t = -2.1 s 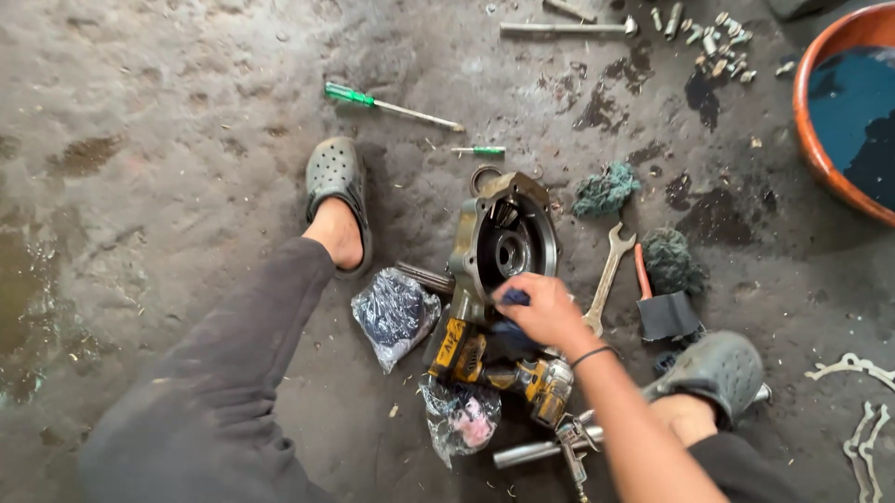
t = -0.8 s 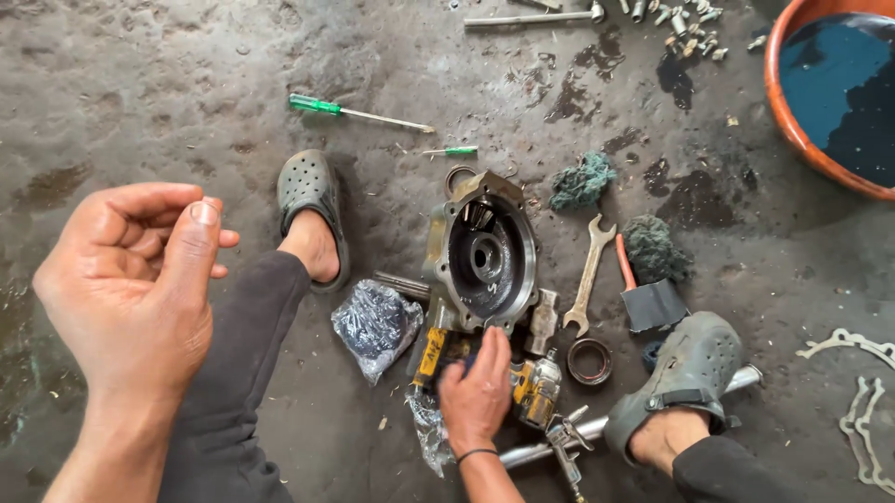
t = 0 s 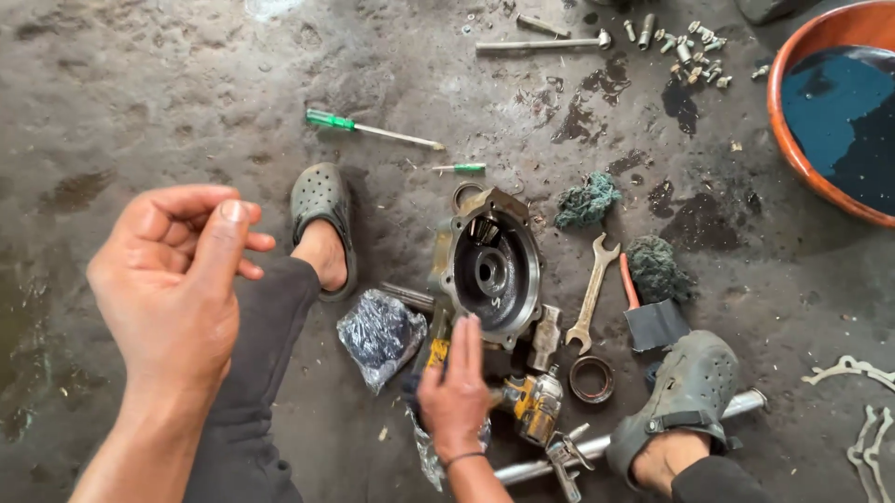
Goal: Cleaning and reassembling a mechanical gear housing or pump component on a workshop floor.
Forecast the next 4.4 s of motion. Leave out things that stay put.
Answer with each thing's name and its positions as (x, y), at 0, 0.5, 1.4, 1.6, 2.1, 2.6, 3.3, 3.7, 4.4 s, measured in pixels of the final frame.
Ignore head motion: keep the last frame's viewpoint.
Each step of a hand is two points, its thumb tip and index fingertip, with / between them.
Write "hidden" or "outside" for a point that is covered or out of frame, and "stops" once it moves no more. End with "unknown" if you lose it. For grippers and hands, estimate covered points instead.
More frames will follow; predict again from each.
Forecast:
dark blue rag: (415, 383) (436, 380) stops
left hand: (236, 206)/(230, 196) (239, 201)/(236, 196) (242, 195)/(241, 197) (242, 194)/(241, 195) (242, 194)/(238, 189) (266, 198)/(262, 190) (266, 187)/(264, 184) (260, 190)/(258, 186) (269, 192)/(267, 188)
right hand: (455, 364)/(480, 315) (477, 337)/(486, 332) (469, 337)/(472, 322) (476, 340)/(477, 327) (472, 342)/(473, 327) (475, 343)/(477, 328) (458, 356)/(487, 332) (440, 349)/(479, 318) (438, 353)/(487, 321)

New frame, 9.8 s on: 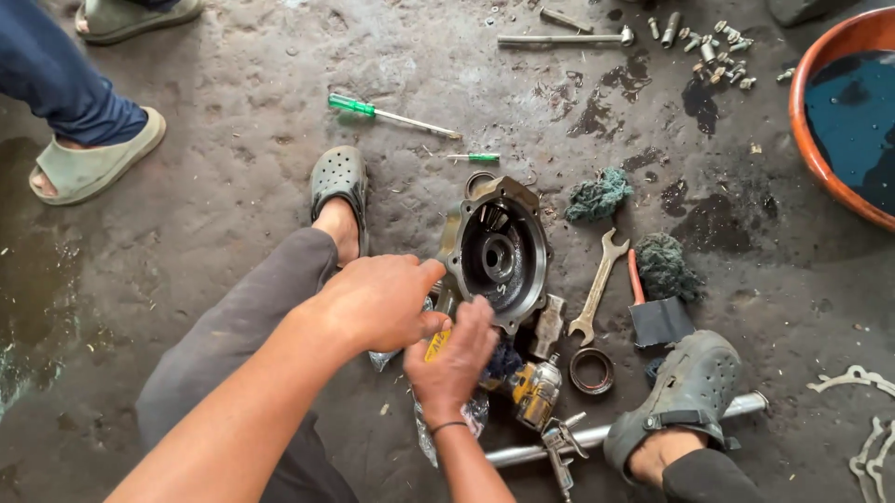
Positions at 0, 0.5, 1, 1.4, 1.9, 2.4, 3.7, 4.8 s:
right hand: (436, 335)/(478, 307) (449, 324)/(491, 303) (491, 310)/(495, 308) (515, 317)/(521, 313) (488, 327)/(490, 322) (480, 321)/(481, 314) (479, 314)/(480, 309) (483, 318)/(485, 316)

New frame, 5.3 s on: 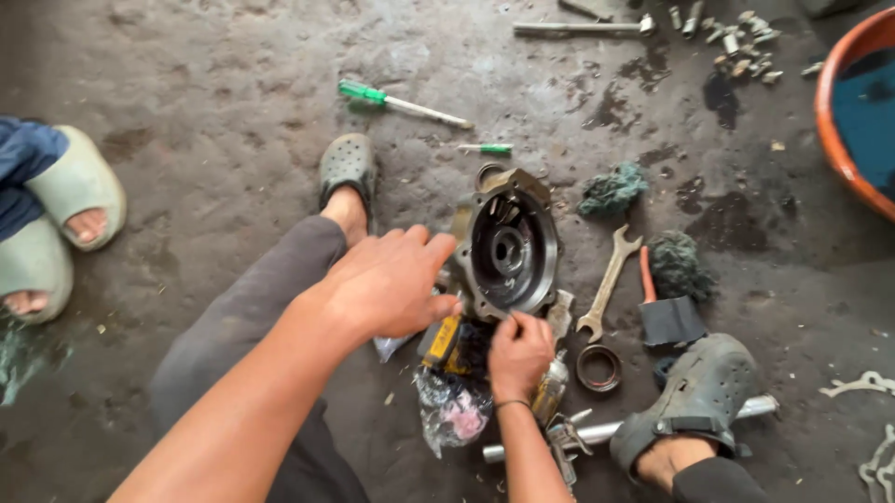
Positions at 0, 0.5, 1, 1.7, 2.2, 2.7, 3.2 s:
left hand: (454, 308)/(436, 260) (457, 312)/(445, 262) (457, 315)/(456, 255) (465, 320)/(455, 262) (470, 325)/(458, 275) (517, 301)/(505, 261) (514, 315)/(497, 272)
right hand: (501, 313)/(502, 311) (488, 298)/(488, 297) (536, 305)/(538, 306) (551, 296)/(551, 297) (554, 294)/(553, 301) (546, 311)/(545, 316) (554, 292)/(553, 297)

